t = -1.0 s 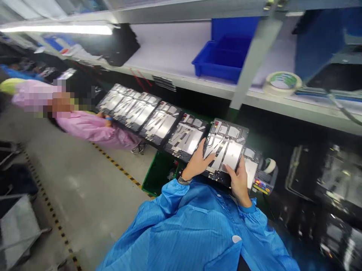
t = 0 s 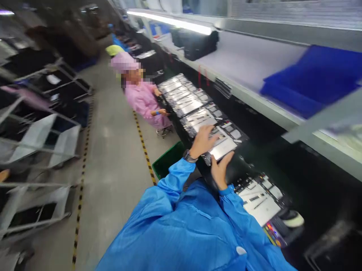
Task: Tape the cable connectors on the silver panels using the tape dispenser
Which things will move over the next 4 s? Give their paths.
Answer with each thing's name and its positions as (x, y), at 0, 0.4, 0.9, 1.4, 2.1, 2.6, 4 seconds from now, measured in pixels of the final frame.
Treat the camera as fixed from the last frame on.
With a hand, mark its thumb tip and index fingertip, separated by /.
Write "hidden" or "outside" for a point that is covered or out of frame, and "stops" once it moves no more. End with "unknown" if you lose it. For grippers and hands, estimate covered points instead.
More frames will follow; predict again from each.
silver panel with black frame: (259, 200) (259, 200) (259, 200) (259, 200) (264, 204) (279, 217) (269, 209)
left hand: (218, 135)/(215, 128) (203, 145)/(193, 141) (205, 144)/(193, 140) (216, 178)/(213, 178) (247, 187)/(247, 175) (266, 190)/(271, 183) (279, 199)/(278, 192)
right hand: (213, 156)/(233, 151) (215, 155)/(233, 150) (219, 153)/(233, 151) (262, 188)/(260, 184) (263, 242)/(262, 241) (263, 241)/(261, 242) (303, 216)/(328, 223)

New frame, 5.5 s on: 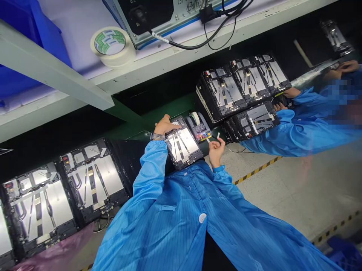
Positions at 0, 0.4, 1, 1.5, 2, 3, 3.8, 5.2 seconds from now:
silver panel with black frame: (182, 143) (182, 144) (182, 145) (181, 144) (181, 144) (177, 146) (173, 145) (175, 144)
small strip of white tape: (218, 136) (171, 106) (168, 107) (175, 99) (186, 107) (150, 121) (163, 139) hidden
left hand: (181, 127)/(171, 117) (181, 127)/(170, 117) (182, 127)/(170, 117) (181, 127)/(170, 117) (174, 119)/(168, 112) (163, 135)/(159, 133) (163, 136)/(157, 131) (162, 135)/(163, 133)
right hand: (210, 141)/(217, 137) (182, 127)/(173, 110) (183, 127)/(171, 109) (183, 124)/(177, 101) (181, 127)/(187, 108) (166, 133)/(153, 123) (167, 141)/(164, 137) (173, 139)/(165, 136)

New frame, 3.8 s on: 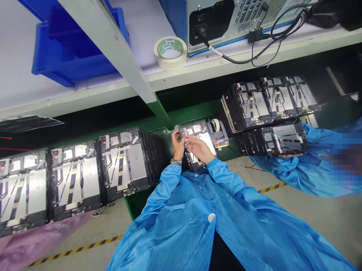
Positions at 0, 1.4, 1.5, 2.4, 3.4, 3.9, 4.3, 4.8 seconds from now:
silver panel with black frame: (197, 146) (198, 145) (198, 146) (199, 145) (161, 151) (117, 165) (64, 185) (73, 182)
left hand: (185, 136)/(179, 131) (184, 135)/(185, 133) (185, 134)/(185, 132) (187, 134)/(182, 128) (147, 172)/(131, 154) (93, 181)/(86, 170) (21, 207)/(27, 193) (36, 196)/(44, 185)
right hand: (190, 141)/(187, 137) (195, 140)/(187, 136) (197, 137)/(189, 133) (213, 140)/(208, 139) (176, 179)/(181, 147) (128, 193)/(135, 155) (81, 215)/(76, 174) (95, 203)/(92, 173)

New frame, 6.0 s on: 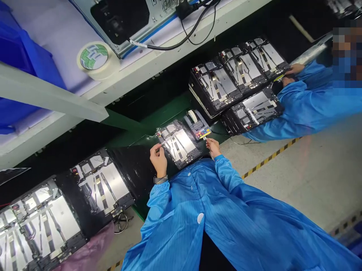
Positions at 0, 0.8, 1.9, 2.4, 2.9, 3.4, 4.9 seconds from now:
small strip of white tape: hidden hidden (198, 110) (170, 106) (172, 105) (164, 107) (170, 108)
left hand: (162, 148)/(161, 146) (162, 148)/(162, 145) (178, 127)/(169, 120) (177, 129)/(170, 124) stops
right hand: (205, 138)/(207, 140) (204, 138)/(209, 141) (192, 122)/(198, 112) (178, 125)/(173, 108) (178, 125)/(174, 106) (178, 125)/(166, 107) (179, 128)/(171, 110)

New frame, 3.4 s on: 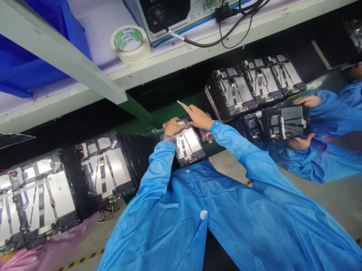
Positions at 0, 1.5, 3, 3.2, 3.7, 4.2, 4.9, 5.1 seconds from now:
small strip of white tape: (179, 102) (184, 105) (159, 123) (157, 126) (168, 123) (170, 138) hidden hidden
left hand: (187, 126)/(181, 122) (188, 127)/(181, 123) (169, 136)/(167, 133) (169, 135)/(167, 133) (171, 134)/(167, 133) (170, 134)/(163, 129) (169, 135)/(170, 131) (169, 135)/(170, 132)
right hand: (189, 123)/(182, 104) (188, 126)/(184, 107) (172, 130)/(162, 124) (172, 131)/(160, 126) (171, 134)/(169, 126) (173, 140)/(170, 135) (174, 137)/(171, 134) (176, 136)/(172, 135)

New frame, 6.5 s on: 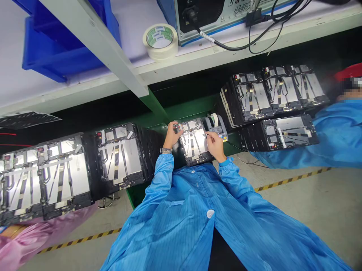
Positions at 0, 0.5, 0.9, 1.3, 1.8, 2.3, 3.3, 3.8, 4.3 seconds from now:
silver panel with black frame: (195, 142) (196, 142) (129, 153) (116, 157) (112, 157) stops
small strip of white tape: hidden hidden hidden hidden hidden hidden (224, 144) (218, 111) (200, 106)
left hand: (184, 131)/(178, 123) (195, 149)/(183, 140) (115, 164)/(101, 152) (109, 165)/(92, 156) (184, 147)/(183, 140) (193, 133)/(191, 126) (199, 129)/(200, 130) stops
right hand: (209, 136)/(205, 133) (206, 147)/(207, 138) (152, 178)/(153, 148) (132, 177)/(131, 148) (224, 143)/(224, 146) (221, 145)/(221, 147) (219, 142)/(224, 146) (210, 128)/(218, 114) (202, 125)/(201, 107)

